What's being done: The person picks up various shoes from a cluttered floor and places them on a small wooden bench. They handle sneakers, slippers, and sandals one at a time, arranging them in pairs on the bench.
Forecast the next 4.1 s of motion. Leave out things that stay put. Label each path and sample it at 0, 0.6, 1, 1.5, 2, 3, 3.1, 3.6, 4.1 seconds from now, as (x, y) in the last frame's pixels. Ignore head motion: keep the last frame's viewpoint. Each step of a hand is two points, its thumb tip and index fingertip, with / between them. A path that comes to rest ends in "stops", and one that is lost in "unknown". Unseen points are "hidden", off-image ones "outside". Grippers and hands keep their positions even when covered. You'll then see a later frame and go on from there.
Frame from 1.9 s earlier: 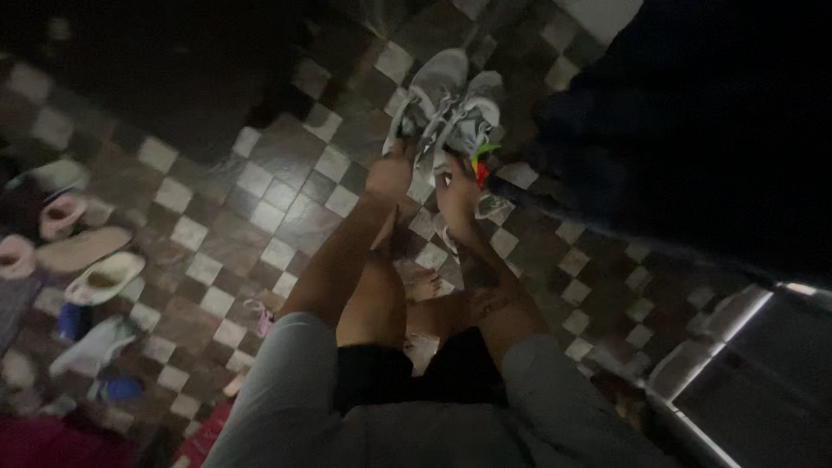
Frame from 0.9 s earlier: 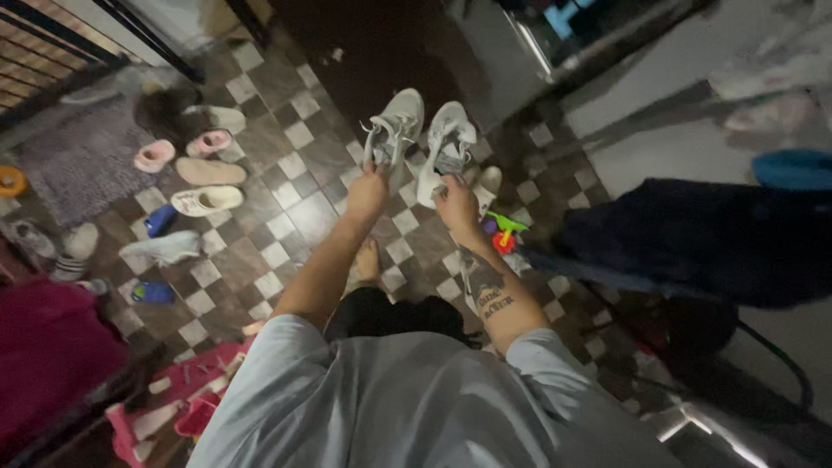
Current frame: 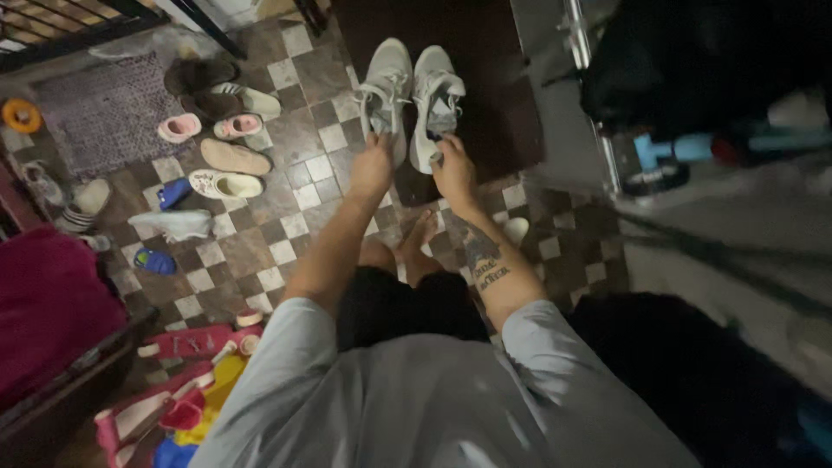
light gray mesh sneaker: (385, 94) (426, 60) (465, 61) (481, 69) (482, 64) (447, 98) (447, 98) (447, 98) hidden
light gray mesh sneaker: (435, 104) (462, 69) (492, 91) (497, 97) (498, 92) (468, 125) (468, 125) (468, 125) hidden
left hand: (385, 153)/(386, 139) (406, 112)/(412, 101) (426, 107)/(440, 98) (437, 107)/(447, 98) (434, 113)/(442, 97) (457, 234)/(473, 204) (452, 254)/(469, 223) (477, 324)/(494, 297) (494, 389)/(513, 365)
right hand: (433, 161)/(440, 146) (437, 116)/(446, 109) (451, 123)/(461, 119) (450, 118)/(459, 120) (456, 119)/(467, 103) (487, 248)/(514, 236) (487, 268)/(513, 261) (505, 345)/(532, 344) (514, 411)/(537, 409)

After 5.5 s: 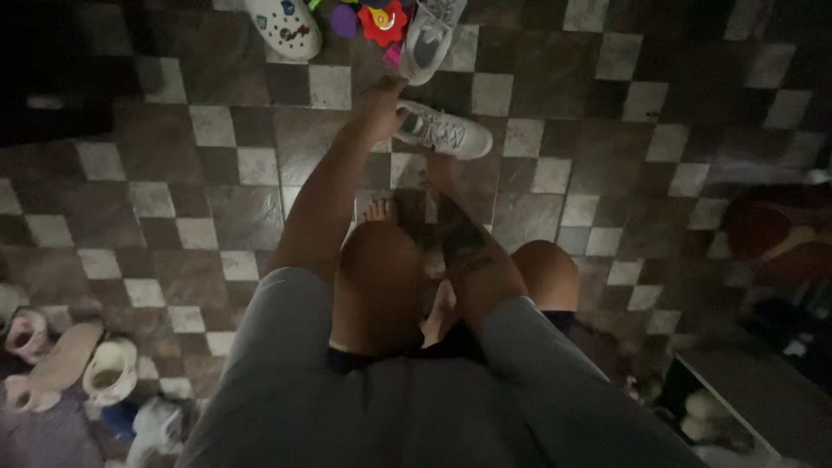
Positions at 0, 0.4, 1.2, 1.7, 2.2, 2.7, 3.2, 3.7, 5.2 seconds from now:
white sneaker with dark logo: (432, 32) (434, 35) (424, 81) (419, 84) (353, 106) (6, 321) outside hidden hidden
white sneaker with dark logo: (442, 131) (443, 132) (448, 119) (450, 109) (403, 125) (101, 303) outside hidden outside
left hand: (406, 109)/(406, 76) (413, 98)/(421, 65) (412, 130)/(384, 86) (392, 133)/(390, 97) (365, 162)/(341, 128) (217, 305)/(147, 265) outside outside outside
right hand: (414, 148)/(439, 143) (424, 128)/(439, 120) (427, 134)/(448, 114) (438, 139)/(465, 108) (427, 157)/(436, 112) (294, 231)/(265, 167) outside outside outside

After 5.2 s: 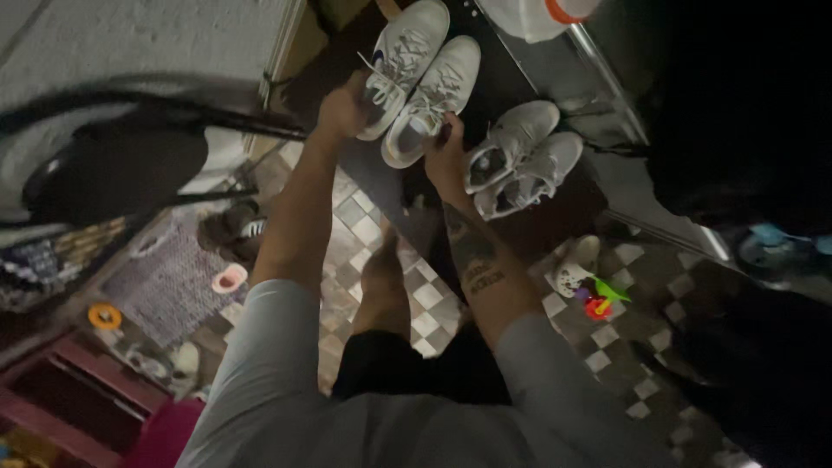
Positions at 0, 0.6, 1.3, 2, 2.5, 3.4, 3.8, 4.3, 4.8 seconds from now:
light gray mesh sneaker: (511, 143) (511, 143) (511, 143) (511, 143) (504, 138) (478, 116) (472, 87) (475, 87) (477, 108)
light gray mesh sneaker: (530, 175) (530, 175) (530, 175) (530, 175) (531, 172) (505, 148) (492, 126) (497, 124) (499, 132)
white sneaker with dark logo: (402, 65) (413, 25) (411, 11) (411, 60) stops
white sneaker with dark logo: (433, 100) (437, 59) (438, 54) (433, 78) stops
left hand: (368, 102)/(368, 76) (370, 56)/(380, 30) (412, 106)/(355, 43) (463, 160)/(424, 109) (469, 178)/(456, 157) (462, 168)/(462, 154) (449, 141)/(451, 128) (448, 140)/(450, 122) (470, 205)/(456, 172)
right hand: (426, 136)/(445, 113) (425, 97)/(446, 74) (425, 93)/(451, 75) (471, 139)/(493, 116) (528, 179)/(559, 157) (489, 176)/(519, 156) (467, 158)/(505, 137) (474, 155)/(509, 135) (509, 195)/(537, 169)

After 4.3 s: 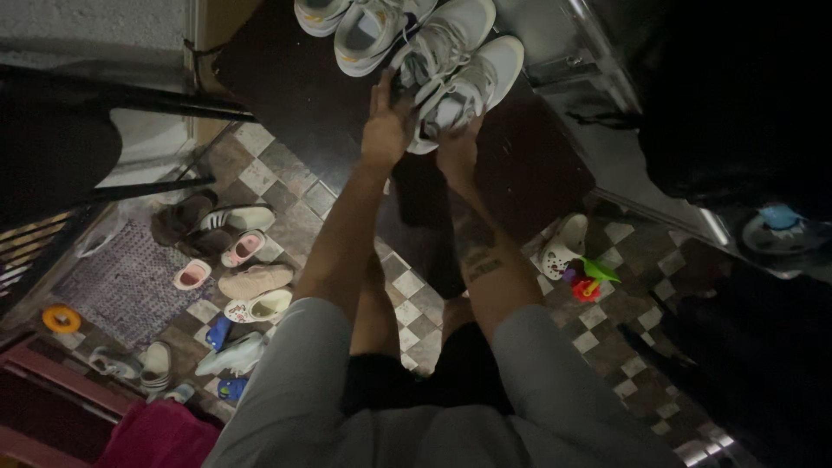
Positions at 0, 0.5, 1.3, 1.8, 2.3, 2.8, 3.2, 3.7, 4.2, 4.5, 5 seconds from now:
light gray mesh sneaker: (439, 49) (442, 75) (442, 75) (442, 75) (442, 75) (442, 75) (442, 75) (442, 75) hidden hidden hidden
left hand: (411, 115)/(412, 93) (435, 192)/(416, 154) (421, 396)/(396, 370) outside outside outside outside outside outside outside outside
right hand: (443, 131)/(483, 107) (483, 177)/(514, 145) (480, 317)/(484, 283) (438, 410)/(434, 379) (453, 444)/(447, 414) (500, 424)/(486, 397) (500, 439)/(476, 416) outside outside outside/(559, 454) (658, 447)/(659, 419)

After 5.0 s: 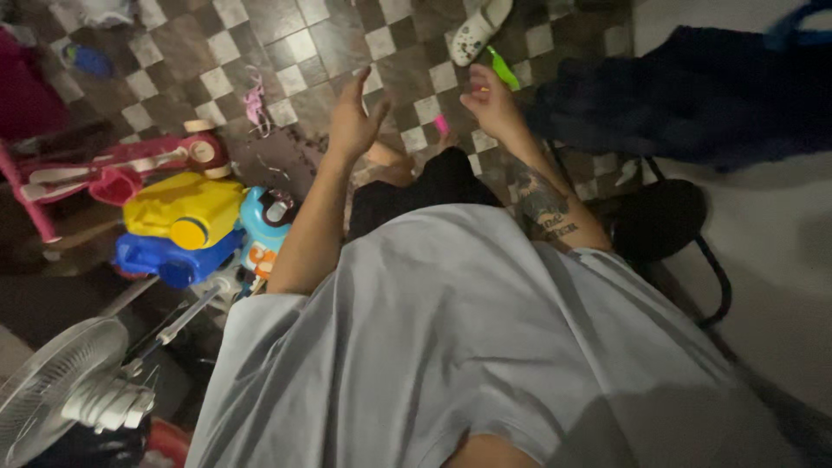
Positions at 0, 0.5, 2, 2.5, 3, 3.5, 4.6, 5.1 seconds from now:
white clog with charms: (478, 31) (478, 31) (484, 23) (481, 33) (467, 28) (445, 35) (448, 49) (357, 0)
left hand: (386, 103)/(366, 68) (421, 104)/(401, 69) (453, 52)/(441, 29) (453, 44)/(444, 14) (443, 66)/(433, 42) (434, 63)/(431, 33) (451, 55)/outside (355, 20)/outside
right hand: (463, 99)/(474, 67) (496, 88)/(511, 58) (479, 46)/(485, 35) (471, 53)/(471, 44) (465, 35)/(465, 24) (466, 40)/(463, 22) (479, 42)/(474, 16) (384, 14)/outside

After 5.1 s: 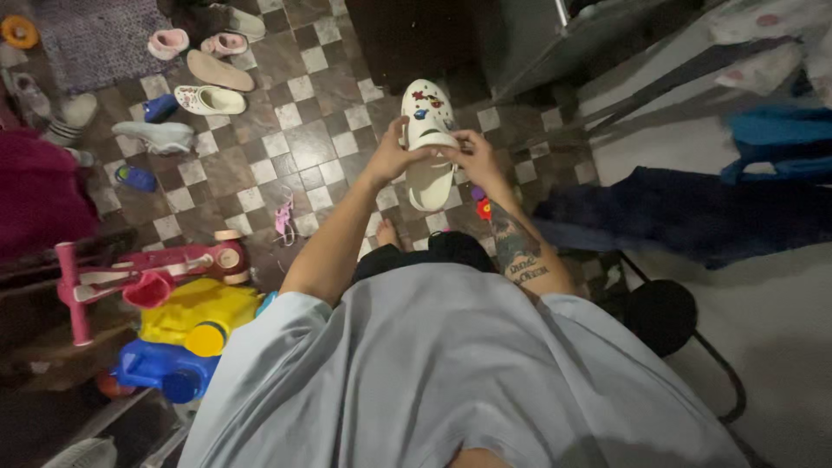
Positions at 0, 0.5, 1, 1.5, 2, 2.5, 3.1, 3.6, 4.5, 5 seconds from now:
white clog with charms: (428, 142) (408, 117) (391, 47) outside outside outside outside outside stops
left hand: (430, 154)/(404, 119) (405, 109)/(389, 91) (375, 64)/(367, 44) (350, 8)/outside outside outside outside outside (254, 107)/(232, 100) (220, 153)/(197, 146)
right hand: (446, 151)/(451, 137) (427, 128)/(437, 116) (409, 56)/(419, 49) (380, 3)/outside outside outside outside outside (292, 43)/(284, 22) (264, 107)/(252, 82)

